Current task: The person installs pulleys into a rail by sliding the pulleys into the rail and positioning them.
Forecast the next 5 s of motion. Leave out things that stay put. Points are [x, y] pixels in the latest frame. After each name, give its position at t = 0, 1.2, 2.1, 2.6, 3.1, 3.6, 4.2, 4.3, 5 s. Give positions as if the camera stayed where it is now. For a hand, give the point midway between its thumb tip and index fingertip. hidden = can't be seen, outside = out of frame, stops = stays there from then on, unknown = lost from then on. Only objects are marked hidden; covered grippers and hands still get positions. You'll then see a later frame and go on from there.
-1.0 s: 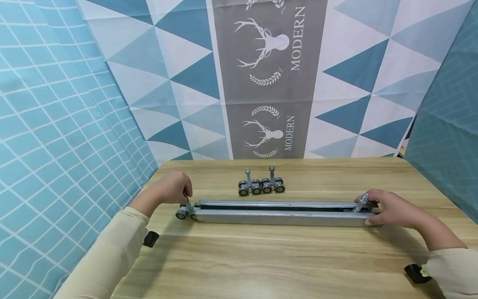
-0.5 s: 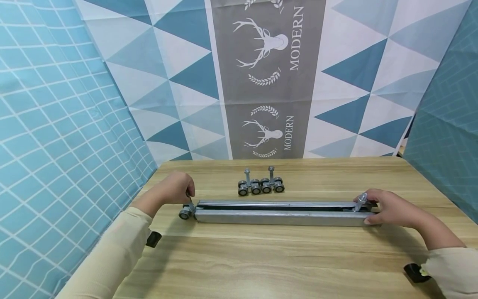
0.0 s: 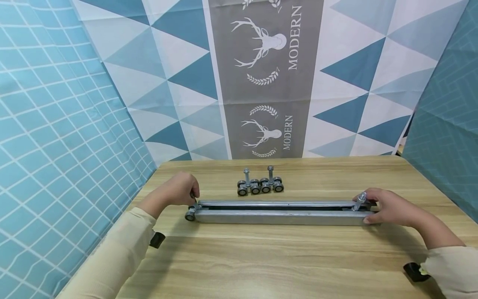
metal four-wheel pulley with bolt: [195, 209] [206, 206] [214, 206] [220, 206] [225, 206] [233, 205] [241, 206] [243, 206] [250, 206]
left hand: [187, 202] [198, 201] [206, 201] [215, 200] [221, 200] [231, 200] [239, 200] [240, 200] [248, 200]

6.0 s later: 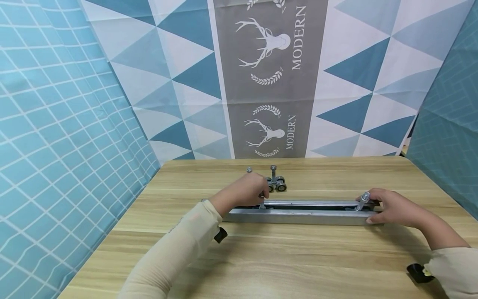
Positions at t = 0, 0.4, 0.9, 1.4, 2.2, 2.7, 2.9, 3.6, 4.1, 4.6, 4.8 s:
metal four-wheel pulley with bolt: [262, 205] [266, 205] [273, 205] [279, 205] [288, 205] [293, 205] [295, 205] [303, 205] [306, 205] stops
left hand: [262, 199] [265, 200] [272, 199] [278, 199] [288, 199] [293, 199] [296, 199] [300, 197] [305, 200] [310, 200] [311, 200]

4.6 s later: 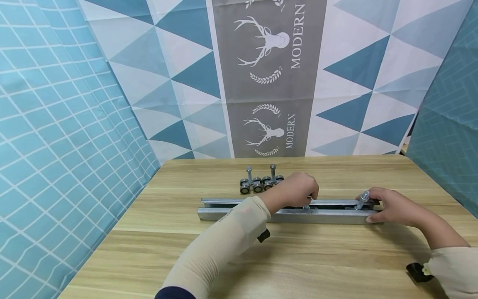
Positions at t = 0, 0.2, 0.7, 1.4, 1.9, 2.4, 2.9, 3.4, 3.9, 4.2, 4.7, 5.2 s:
metal four-wheel pulley with bolt: [251, 183] [251, 183] [251, 183] [251, 183] [251, 183] [251, 183] [251, 183] [247, 183] [248, 181] [246, 183] [234, 181] [218, 182]
left hand: [309, 199] [311, 199] [311, 198] [294, 193] [273, 185] [258, 177] [252, 173] [245, 172] [242, 170] [241, 175] [228, 168] [212, 166]

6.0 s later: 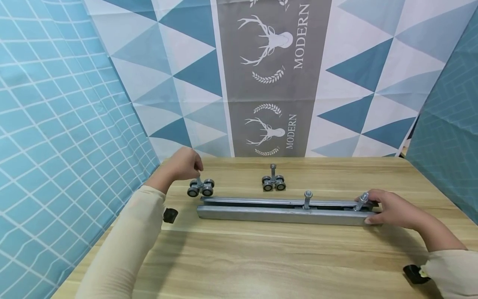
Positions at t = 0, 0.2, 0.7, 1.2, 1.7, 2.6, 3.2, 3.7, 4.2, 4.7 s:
metal four-wheel pulley with bolt: [200, 186] [196, 189] [185, 198] [186, 205] [190, 206] [201, 204] [206, 202] [213, 201] [218, 201] [223, 202]
left hand: [190, 174] [188, 176] [177, 186] [177, 193] [180, 195] [189, 192] [194, 191] [201, 192] [206, 191] [212, 194]

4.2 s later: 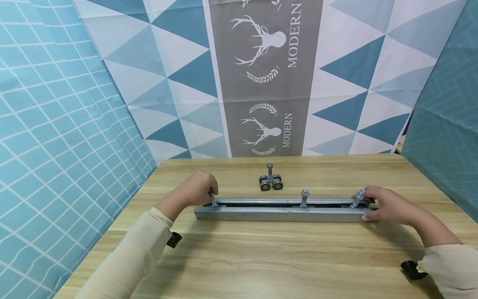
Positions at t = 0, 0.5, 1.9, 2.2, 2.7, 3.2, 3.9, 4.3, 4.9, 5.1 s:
metal four-wheel pulley with bolt: [214, 202] [219, 202] [233, 202] [236, 202] [243, 202] [248, 202] [252, 203] stops
left hand: [203, 192] [209, 195] [223, 193] [231, 195] [237, 196] [238, 194] [242, 192] stops

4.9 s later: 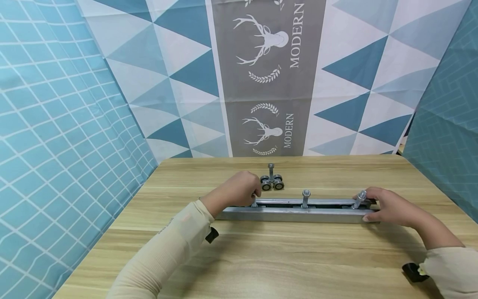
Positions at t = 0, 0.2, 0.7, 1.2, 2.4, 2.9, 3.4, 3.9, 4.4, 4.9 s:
metal four-wheel pulley with bolt: [272, 180] [272, 180] [272, 180] [272, 180] [273, 180] [267, 177] [248, 176] [226, 182] [209, 182] [189, 190]
left hand: [245, 192] [246, 194] [258, 189] [271, 174] [267, 168] [260, 164] [239, 162] [218, 170] [199, 169] [180, 177]

